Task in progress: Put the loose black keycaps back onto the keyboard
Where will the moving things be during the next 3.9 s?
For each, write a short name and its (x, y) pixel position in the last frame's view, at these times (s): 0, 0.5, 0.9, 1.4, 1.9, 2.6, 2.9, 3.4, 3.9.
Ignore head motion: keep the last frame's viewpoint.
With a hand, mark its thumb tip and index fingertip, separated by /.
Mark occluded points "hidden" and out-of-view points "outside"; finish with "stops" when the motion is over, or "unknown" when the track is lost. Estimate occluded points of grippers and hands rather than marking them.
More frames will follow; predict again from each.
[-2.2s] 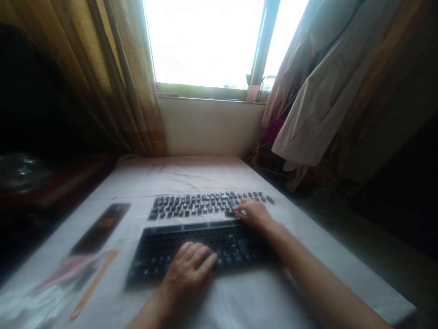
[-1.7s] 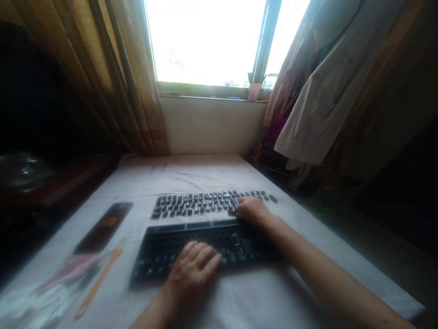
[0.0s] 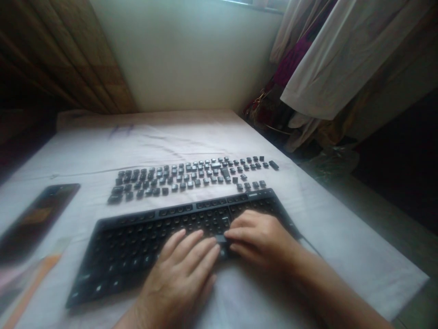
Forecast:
left hand: (215, 270)/(221, 250) (210, 271)/(218, 260) (212, 271)/(219, 252) (214, 268)/(220, 248) stops
right hand: (232, 241)/(225, 240) (233, 238)/(227, 242) (233, 239)/(226, 244) (235, 236)/(225, 244) (238, 231)/(233, 238) (237, 232)/(233, 240) (244, 221)/(239, 226) (268, 194)/(263, 187) (270, 194)/(264, 189)

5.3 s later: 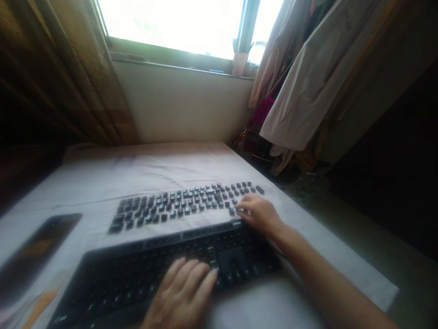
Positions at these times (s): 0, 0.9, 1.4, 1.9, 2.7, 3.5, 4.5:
small black keycap: (233, 212) (230, 228) (235, 252) (235, 261) (236, 264) (240, 260) (238, 261)
left hand: (205, 288)/(216, 275) (207, 292)/(217, 276) (211, 295)/(220, 281) (215, 298)/(225, 285) (236, 298)/(236, 272) (237, 296)/(237, 273) (235, 294)/(237, 272)
right hand: (240, 211)/(235, 210) (233, 230)/(229, 231) (240, 255)/(234, 254) (239, 262)/(234, 261) (239, 264)/(233, 261) (240, 252)/(237, 258) (237, 256)/(240, 264)

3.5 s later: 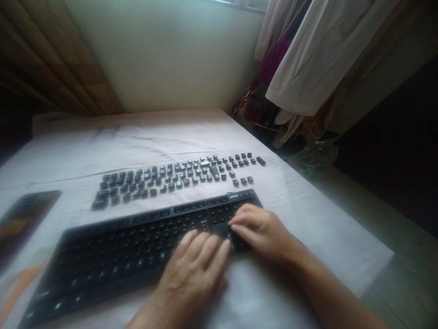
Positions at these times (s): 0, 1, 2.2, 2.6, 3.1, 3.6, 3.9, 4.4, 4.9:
small black keycap: (236, 183) (236, 183) (236, 183) (236, 183) (235, 182) (237, 186) (239, 231) (240, 234) (241, 237)
left hand: (228, 268)/(230, 245) (227, 266)/(229, 245) (218, 256)/(227, 246) (216, 257)/(226, 246) (216, 256)/(225, 246) (218, 259)/(229, 246) (219, 262)/(229, 246) (222, 265)/(231, 248) (238, 263)/(241, 242)
right hand: (234, 226)/(230, 231) (230, 228)/(233, 236) (251, 201)/(247, 202) (252, 188)/(246, 189) (239, 183)/(234, 180) (240, 189)/(237, 186) (245, 236)/(240, 235) (246, 235)/(242, 236) (243, 234)/(237, 236)

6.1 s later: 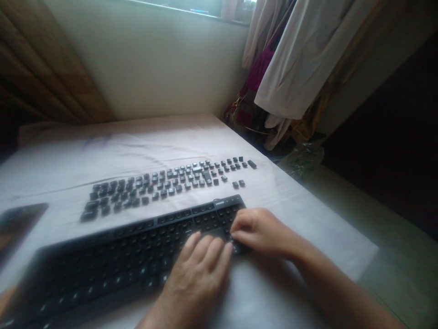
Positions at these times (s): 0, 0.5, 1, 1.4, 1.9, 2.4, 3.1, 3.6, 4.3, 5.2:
small black keycap: (235, 185) (235, 185) (235, 185) (235, 185) (235, 183) (237, 181) (246, 222) (244, 232) (240, 235) (240, 235)
right hand: (235, 234)/(232, 239) (243, 205)/(242, 210) (236, 182)/(235, 186) (241, 181)/(237, 180) (238, 185)/(232, 181) (239, 184)/(234, 181) (251, 229)/(242, 223) (249, 237)/(241, 232) (244, 237)/(239, 236) (241, 231)/(238, 237)

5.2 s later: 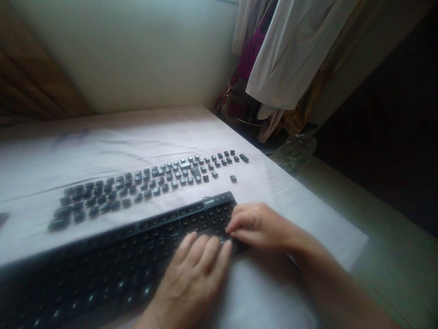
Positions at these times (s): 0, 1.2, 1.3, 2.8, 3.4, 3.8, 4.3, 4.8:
small black keycap: (233, 178) (233, 178) (233, 178) (233, 179) (233, 179) (241, 210) (239, 215) (238, 216)
left hand: (222, 265)/(229, 246) (224, 267)/(229, 247) (224, 266)/(229, 247) (220, 260)/(228, 243) (215, 246)/(227, 232) (217, 242)/(229, 229) (224, 241)/(237, 225) (225, 240)/(236, 223)
right hand: (231, 232)/(228, 239) (231, 233)/(228, 240) (231, 232)/(228, 239) (235, 184)/(230, 180) (233, 182)/(230, 181) (243, 214)/(237, 211) (243, 219)/(235, 217) (241, 219)/(233, 218)

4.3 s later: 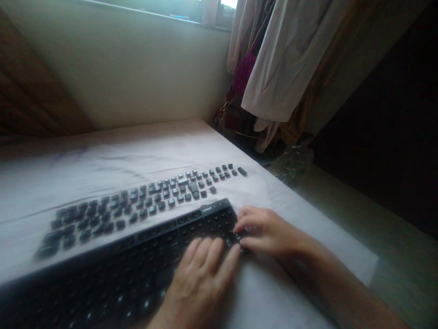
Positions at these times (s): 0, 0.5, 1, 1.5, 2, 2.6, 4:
black keyboard: (127, 271) (127, 271) (127, 271) (127, 271) (127, 271) (119, 286) (135, 297)
left hand: (223, 267)/(237, 248) (225, 266)/(237, 246) (225, 266)/(236, 246) (225, 265)/(236, 246) (224, 266)/(235, 246) (194, 279)/(203, 252) outside/(149, 303)
right hand: (243, 240)/(235, 238) (241, 241)/(233, 239) (241, 239)/(231, 236) (238, 233)/(236, 239) (237, 235)/(235, 243) (232, 229)/(237, 241) unknown

